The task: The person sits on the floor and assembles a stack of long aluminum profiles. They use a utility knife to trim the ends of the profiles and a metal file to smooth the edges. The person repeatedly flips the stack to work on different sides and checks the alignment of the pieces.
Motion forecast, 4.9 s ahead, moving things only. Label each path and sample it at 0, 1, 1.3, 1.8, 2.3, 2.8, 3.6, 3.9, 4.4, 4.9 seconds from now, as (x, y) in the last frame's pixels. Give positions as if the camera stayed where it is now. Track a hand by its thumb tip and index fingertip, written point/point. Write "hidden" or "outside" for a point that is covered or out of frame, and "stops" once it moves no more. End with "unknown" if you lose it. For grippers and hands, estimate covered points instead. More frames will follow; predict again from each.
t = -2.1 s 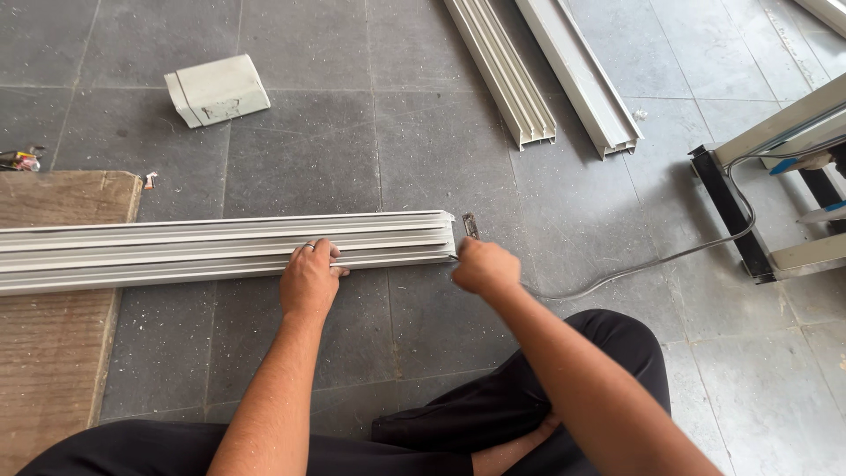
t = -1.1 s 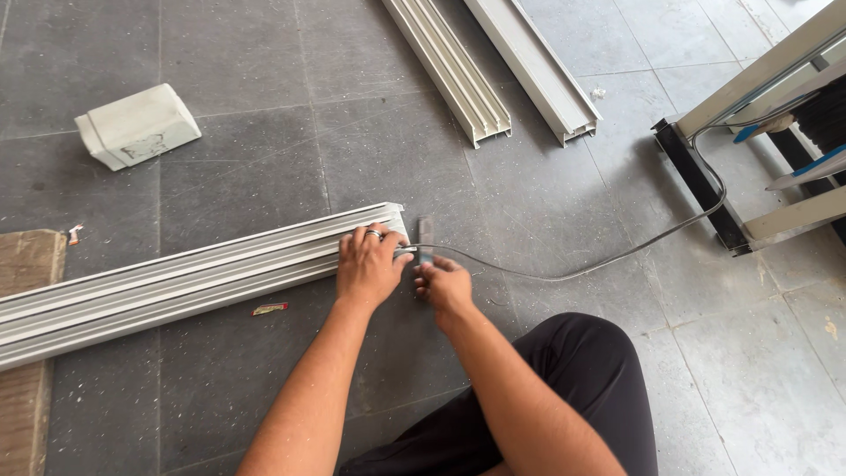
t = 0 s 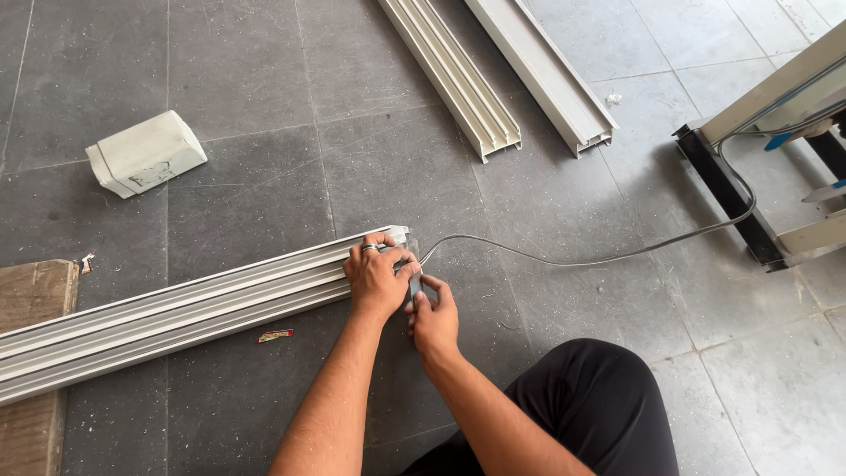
long grooved aluminum profile: (205, 308) (206, 311) (205, 318) (192, 319) (206, 312) (206, 314) (175, 349) (114, 378) (206, 337) (257, 322)
flat knife with blue grip: (414, 274) (413, 283) (451, 283) (451, 318) stops
long gray sealing strip: (588, 262) (586, 223) (574, 212) (572, 219) (588, 256) (589, 256) (619, 224) (604, 264) (597, 262) (668, 239)
left hand: (418, 269)/(410, 264) (414, 261)/(408, 257) (392, 247)/(388, 246) (398, 266)/(395, 255) (382, 254)/(394, 253) (380, 263)/(385, 263) (126, 364)/(149, 355) (164, 361)/(168, 353) (175, 346)/(142, 334) (156, 352)/(119, 338)
right hand: (418, 290)/(421, 277) (413, 297)/(416, 281) (447, 304)/(463, 286) (411, 269)/(408, 266) (412, 260)/(410, 254) (398, 277)/(401, 262) (495, 257)/(497, 249) (472, 264)/(474, 251) (265, 331)/(263, 324) (360, 308)/(360, 295)

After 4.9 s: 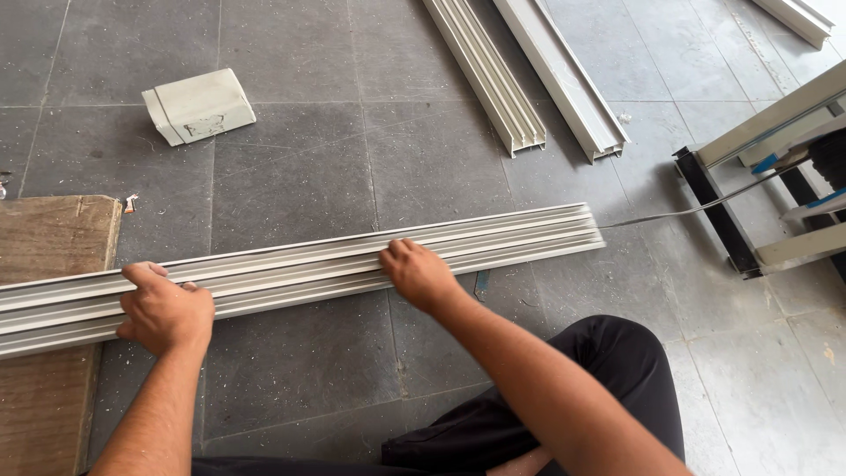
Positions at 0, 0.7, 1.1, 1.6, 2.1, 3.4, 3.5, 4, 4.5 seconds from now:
long grooved aluminum profile: (284, 275) (344, 273) (318, 280) (320, 269) (318, 281) (76, 310) (57, 315) outside outside
long gray sealing strip: (674, 214) (588, 237) (520, 237) (479, 251) (560, 219) (594, 262) (592, 253) (578, 265) (569, 288)
left hand: (192, 290)/(160, 272) (40, 308)/outside outside outside outside (168, 323)/(161, 296) (160, 330)/(148, 297) (335, 337)/(297, 274) (334, 338)/(294, 269)
right hand: (391, 266)/(389, 256) (520, 264)/(509, 254) (518, 264)/(517, 259) (518, 260)/(515, 254) (517, 260)/(499, 251) (414, 285)/(412, 268) (416, 290)/(416, 273) (424, 281)/(426, 276) (435, 285)/(437, 280)

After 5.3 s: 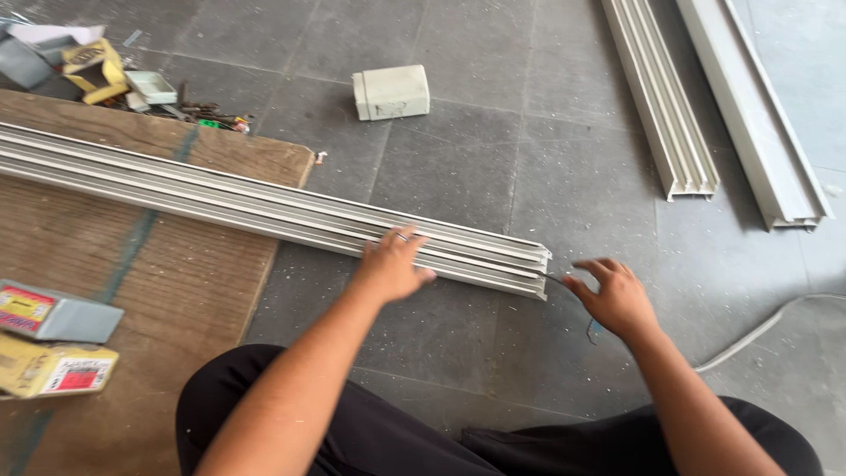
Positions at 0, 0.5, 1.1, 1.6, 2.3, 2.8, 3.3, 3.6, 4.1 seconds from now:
long grooved aluminum profile: (251, 208) (266, 198) (274, 198) (294, 211) (309, 210) (317, 210) (311, 212) (300, 210) (291, 208)
long gray sealing strip: (740, 344) (668, 346) (663, 348) (695, 359) (721, 329) (725, 307) (723, 324) (722, 317) (657, 337)
left hand: (428, 276)/(420, 235) (350, 229)/(350, 219) (356, 226)/(365, 219) (395, 242)/(394, 237) (390, 242)/(386, 229) (385, 237)/(379, 228) (378, 239)/(374, 230) (363, 233)/(364, 229) (359, 233)/(363, 221)
right hand: (564, 275)/(574, 262) (375, 235)/(377, 221) (390, 237)/(396, 229) (489, 267)/(494, 261) (565, 268)/(561, 266) (571, 256)/(564, 254) (583, 280)/(578, 275) (588, 287)/(582, 269) (373, 240)/(377, 229)

